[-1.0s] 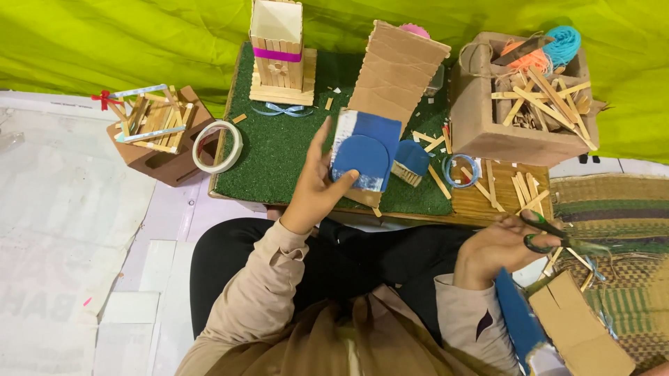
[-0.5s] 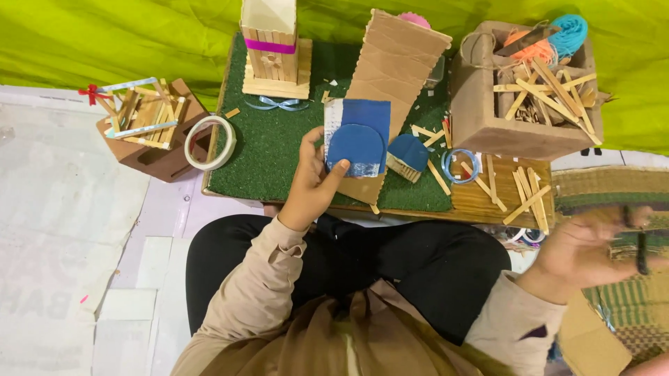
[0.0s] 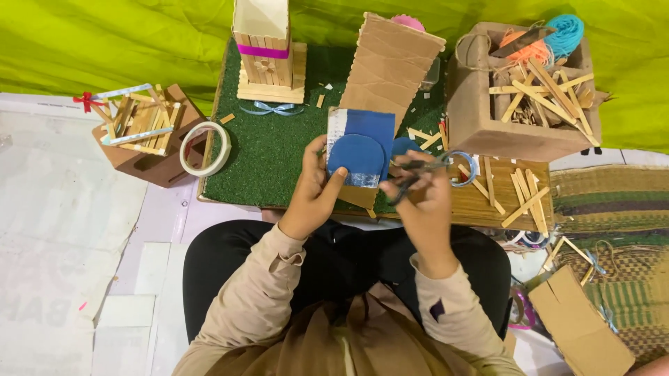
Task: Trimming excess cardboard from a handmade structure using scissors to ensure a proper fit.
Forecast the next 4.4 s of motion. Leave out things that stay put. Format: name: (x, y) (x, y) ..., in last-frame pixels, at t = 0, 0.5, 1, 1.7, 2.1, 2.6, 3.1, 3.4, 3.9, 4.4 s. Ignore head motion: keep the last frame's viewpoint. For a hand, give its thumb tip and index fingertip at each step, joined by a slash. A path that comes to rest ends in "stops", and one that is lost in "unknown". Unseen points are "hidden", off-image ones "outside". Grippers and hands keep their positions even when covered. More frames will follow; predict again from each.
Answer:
blue cardboard piece with arch-shaped template: (360, 148) (363, 148) (368, 154) (315, 135) (322, 138) (321, 138) (318, 136) (316, 136) (332, 143) (339, 145)
black-handled scissors: (417, 174) (400, 161) (409, 169) (354, 206) (359, 206) (361, 205) (357, 201) (355, 198) (363, 198) (365, 197)
left hand: (342, 170)/(335, 136) (342, 171)/(335, 134) (353, 178)/(344, 143) (316, 159)/(289, 128) (322, 165)/(297, 130) (322, 166)/(294, 131) (320, 165)/(292, 131) (320, 165)/(290, 129) (328, 168)/(304, 130) (332, 172)/(315, 131)
right hand: (380, 184)/(408, 155) (369, 165)/(397, 142) (376, 173)/(403, 153) (341, 225)/(346, 185) (345, 221)/(347, 189) (352, 221)/(354, 191) (345, 222)/(352, 193) (344, 220)/(350, 195) (347, 215)/(359, 187) (344, 212)/(359, 186)

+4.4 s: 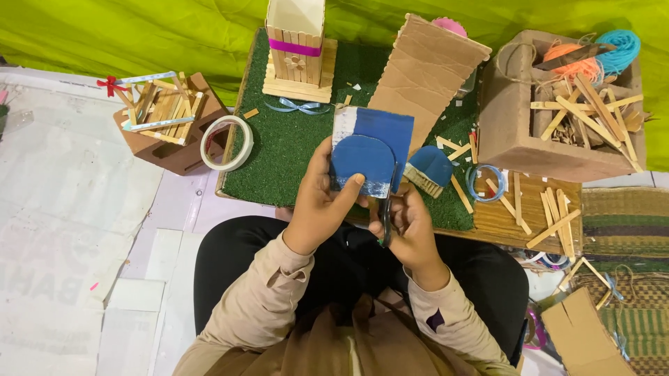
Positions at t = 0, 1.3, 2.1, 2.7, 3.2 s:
blue cardboard piece with arch-shaped template: (369, 150) (358, 155) (364, 159) (366, 165) (361, 171)
black-handled scissors: (389, 207) (370, 206) (381, 205) (385, 209) (383, 211)
left hand: (359, 178)/(345, 133) (340, 167)/(334, 155) (344, 170)/(333, 165) (347, 171)/(337, 163) (339, 182)/(337, 159)
right hand: (366, 220)/(384, 194) (350, 223)/(371, 209) (361, 223)/(381, 201) (368, 229)/(384, 202) (369, 239)/(382, 210)

